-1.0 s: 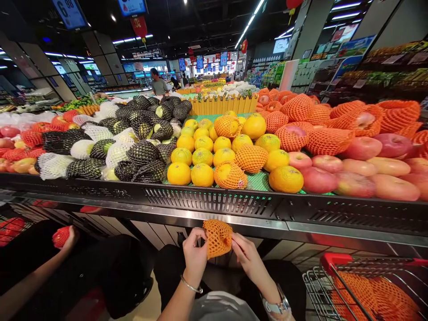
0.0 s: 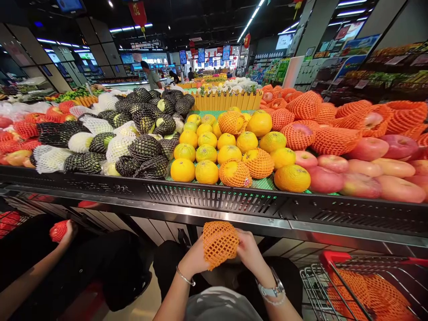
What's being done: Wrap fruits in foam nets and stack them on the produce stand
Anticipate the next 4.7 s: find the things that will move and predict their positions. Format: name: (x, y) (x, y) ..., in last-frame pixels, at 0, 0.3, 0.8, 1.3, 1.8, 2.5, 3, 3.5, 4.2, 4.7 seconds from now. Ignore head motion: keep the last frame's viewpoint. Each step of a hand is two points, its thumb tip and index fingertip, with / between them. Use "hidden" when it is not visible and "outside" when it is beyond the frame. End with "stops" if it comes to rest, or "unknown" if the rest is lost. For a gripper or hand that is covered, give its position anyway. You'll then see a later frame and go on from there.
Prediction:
orange foam net: (220, 243) (223, 248) (251, 235) (260, 229) (242, 223) (232, 225) (221, 224) (219, 228) (211, 232) (223, 234)
yellow-orange citrus fruit: (183, 170) (183, 170) (183, 170) (185, 169) (194, 198) (214, 218) (214, 224) (217, 227) (213, 232) (222, 234)
left hand: (227, 256)/(230, 236) (231, 265)/(240, 247) (186, 188)/(182, 169) (191, 179)/(183, 158) (169, 195)/(191, 182) (206, 223)/(207, 204) (204, 224)/(202, 210) (205, 228)/(202, 210) (200, 229)/(210, 222) (223, 261)/(201, 223)
right hand: (228, 238)/(223, 248) (218, 253)/(215, 255) (261, 225)/(238, 218) (267, 220)/(247, 206) (254, 217)/(233, 208) (227, 239)/(222, 216) (236, 228)/(236, 236) (233, 241)/(225, 215) (217, 246)/(213, 219) (198, 257)/(217, 221)

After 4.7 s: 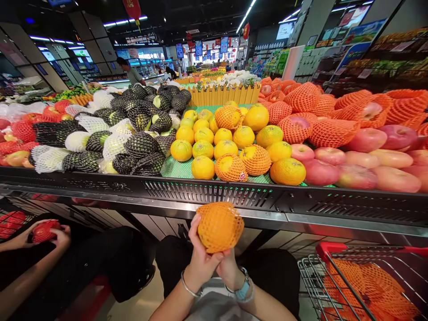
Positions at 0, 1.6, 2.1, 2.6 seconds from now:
orange foam net: (219, 227) (180, 165) stops
yellow-orange citrus fruit: (218, 227) (180, 165) stops
left hand: (218, 252)/(197, 217) (180, 164)/(181, 153) (190, 238)/(195, 217) (235, 240)/(234, 219)

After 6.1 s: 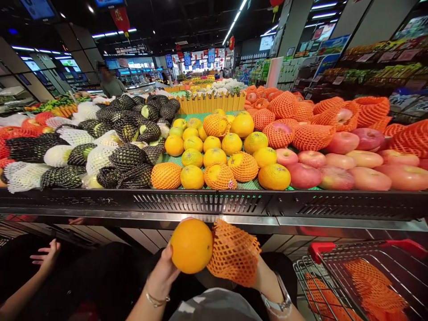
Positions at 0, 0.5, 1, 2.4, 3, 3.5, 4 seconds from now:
orange foam net: (233, 253) (224, 251) (223, 248) (210, 239) (217, 236) (220, 236) (213, 238)
yellow-orange citrus fruit: (191, 246) (206, 239) (207, 243) (206, 237) (211, 233) (217, 231) (215, 236)
left hand: (165, 240)/(189, 228) (203, 247)/(204, 220) (208, 262)/(192, 217) (189, 234)/(198, 227) (203, 242)/(202, 218) (207, 237)/(204, 223) (198, 241)/(199, 224)
right hand: (226, 270)/(219, 249) (213, 265)/(201, 247) (210, 256)/(202, 234) (213, 250)/(209, 220) (213, 247)/(213, 221) unknown

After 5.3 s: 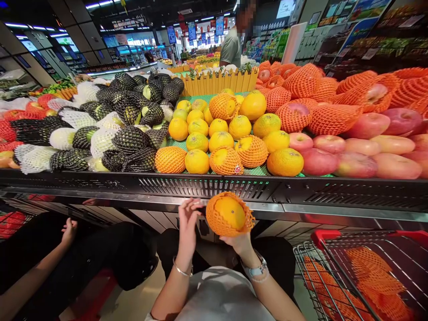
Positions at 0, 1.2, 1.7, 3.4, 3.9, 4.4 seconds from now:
orange foam net: (229, 215) (215, 218) (221, 223) (176, 133) stops
yellow-orange citrus fruit: (229, 215) (213, 217) (221, 222) (172, 134) stops
orange foam net: hidden hidden hidden hidden (373, 239) (267, 210)
left hand: (197, 213)/(194, 202) (200, 211)/(209, 202) (205, 227)/(210, 199) (164, 146)/(159, 124) (178, 221)/(187, 214) (255, 226)/(248, 204)
right hand: (212, 237)/(228, 204) (210, 242)/(225, 204) (211, 242)/(233, 211) unknown

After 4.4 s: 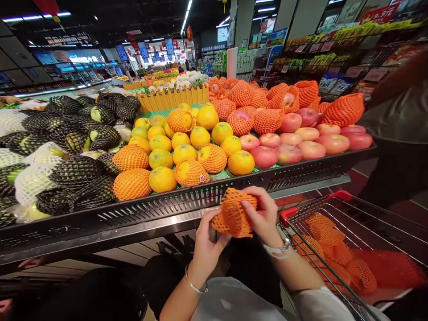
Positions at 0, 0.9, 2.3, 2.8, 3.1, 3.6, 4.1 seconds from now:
orange foam net: (234, 213) (222, 224) hidden (238, 215) (240, 215) (238, 214) (229, 237)
yellow-orange citrus fruit: (185, 155) (185, 155) (185, 155) (187, 154) (187, 153) (153, 144) (193, 228)
left hand: (227, 232)/(218, 212) (213, 243)/(211, 245) (183, 219)/(190, 215) (196, 158)/(186, 147) (196, 161)/(187, 148) (128, 134)/(153, 130) (170, 220)/(186, 207)
right hand: (243, 202)/(240, 196) (231, 212)/(235, 216) unknown

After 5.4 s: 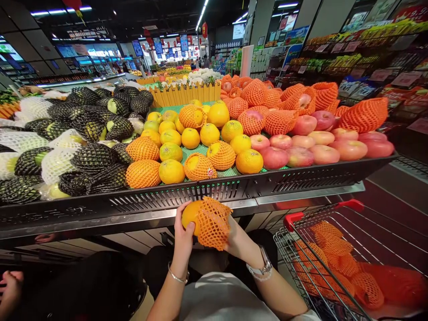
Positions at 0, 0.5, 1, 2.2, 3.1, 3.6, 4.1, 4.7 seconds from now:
orange foam net: (214, 223) (215, 224) (214, 223) (201, 222) (216, 215) (213, 217) (212, 218) (194, 217)
yellow-orange citrus fruit: (195, 218) (199, 218) (201, 219) (201, 221) (213, 213) (212, 215) (213, 216) (195, 217)
left hand: (192, 219)/(190, 204) (192, 216)/(195, 205) (198, 220)/(197, 205) (188, 216)/(191, 208) (203, 226)/(201, 228) (200, 221)/(197, 221) (197, 222)/(190, 204) (189, 225)/(184, 205)

